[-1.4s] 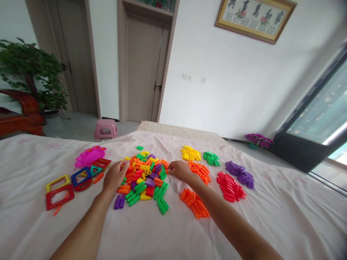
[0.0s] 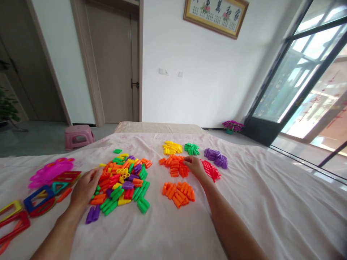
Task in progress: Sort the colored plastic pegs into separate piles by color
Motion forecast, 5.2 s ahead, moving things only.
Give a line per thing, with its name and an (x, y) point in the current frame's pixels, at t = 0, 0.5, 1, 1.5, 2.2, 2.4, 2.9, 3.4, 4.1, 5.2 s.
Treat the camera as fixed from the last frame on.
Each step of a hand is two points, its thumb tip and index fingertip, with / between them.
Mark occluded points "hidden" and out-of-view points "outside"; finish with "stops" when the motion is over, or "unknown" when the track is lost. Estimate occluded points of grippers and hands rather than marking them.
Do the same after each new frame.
orange plastic peg: (148, 165) (148, 165) (148, 165) (150, 160) (191, 158) (188, 156) (182, 156) hidden hidden hidden
orange plastic peg: (144, 161) (144, 161) (144, 161) (144, 161) (144, 161) (144, 161) (144, 161) (144, 161) (153, 159) (167, 188)
right hand: (184, 162)/(183, 161) (185, 158)/(182, 159) (152, 164)/(149, 158) (150, 164)/(149, 156) (195, 162)/(188, 155) (191, 160)/(184, 152) (188, 157)/(179, 153) (155, 157)/(150, 154) (154, 161)/(152, 160) (164, 194)/(160, 182)

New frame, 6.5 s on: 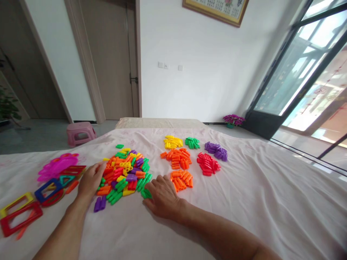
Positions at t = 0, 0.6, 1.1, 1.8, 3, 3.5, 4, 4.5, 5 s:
green plastic peg: (146, 194) (196, 143) (197, 145) hidden hidden hidden hidden hidden hidden
green plastic peg: (147, 181) (147, 181) (147, 181) (147, 181) (167, 153) (197, 146) (197, 144) hidden hidden
right hand: (144, 203)/(148, 194) (197, 143)/(195, 141) (200, 147)/(198, 145) (165, 153)/(161, 152) (168, 158)/(168, 151) (196, 141)/(198, 145) (197, 139)/(196, 141) (146, 178)/(143, 176) (144, 195)/(138, 186)

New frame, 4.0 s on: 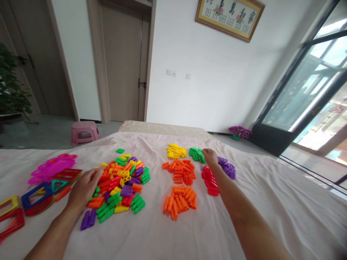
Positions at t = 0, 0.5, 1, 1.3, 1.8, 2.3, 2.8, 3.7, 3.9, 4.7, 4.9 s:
green plastic peg: (138, 204) (138, 204) (139, 204) (165, 168) (200, 159) (198, 159) hidden hidden hidden hidden hidden
green plastic peg: (145, 178) (145, 178) (145, 178) (145, 178) (145, 178) (145, 178) (145, 178) (148, 185) (150, 183) (198, 152) (198, 153)
right hand: (202, 151)/(202, 152) (144, 192)/(142, 190) (141, 213)/(135, 201) (164, 174)/(164, 166) (197, 158)/(205, 158) (197, 157)/(203, 156) (151, 176)/(146, 171) (150, 191)/(147, 184) (152, 188)/(149, 178) (198, 153)/(200, 149) (199, 151)/(201, 147)

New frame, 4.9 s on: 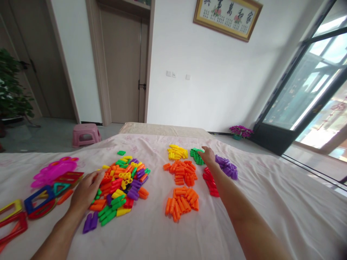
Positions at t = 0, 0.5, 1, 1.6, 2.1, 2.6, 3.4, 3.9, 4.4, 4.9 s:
orange plastic peg: (143, 194) (143, 194) (144, 195) (193, 166) (180, 171) (175, 170) hidden hidden hidden hidden
purple plastic peg: (133, 194) (133, 194) (133, 194) (133, 194) (133, 194) (133, 194) (139, 209) (219, 161) (234, 170) hidden
right hand: (200, 152)/(202, 147) (152, 181)/(152, 177) (145, 200)/(139, 194) (191, 162)/(190, 160) (180, 170)/(177, 167) (176, 173)/(173, 171) (135, 212)/(132, 191) (218, 160)/(218, 155) (234, 168)/(235, 168) (217, 162)/(216, 159)

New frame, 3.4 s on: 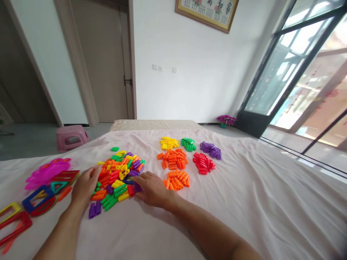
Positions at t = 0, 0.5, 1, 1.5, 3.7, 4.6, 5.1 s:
purple plastic peg: (138, 187) (204, 144) (217, 152) hidden hidden hidden hidden
red plastic peg: (131, 190) (131, 190) (131, 190) (131, 190) (204, 155) hidden hidden
purple plastic peg: (134, 174) (134, 174) (134, 174) (134, 174) (134, 174) (132, 172) (165, 148)
right hand: (135, 195)/(130, 179) (204, 144)/(204, 141) (218, 150)/(219, 150) (203, 146)/(203, 144) (205, 148)/(202, 148) (132, 177)/(134, 175) (167, 148)/(163, 146)

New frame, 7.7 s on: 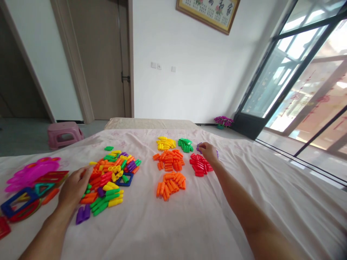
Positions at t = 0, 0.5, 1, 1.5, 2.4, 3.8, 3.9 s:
purple plastic peg: (176, 159) (205, 151) hidden hidden hidden hidden hidden
purple plastic peg: (131, 167) (131, 167) (131, 167) (132, 166) (213, 155) hidden hidden

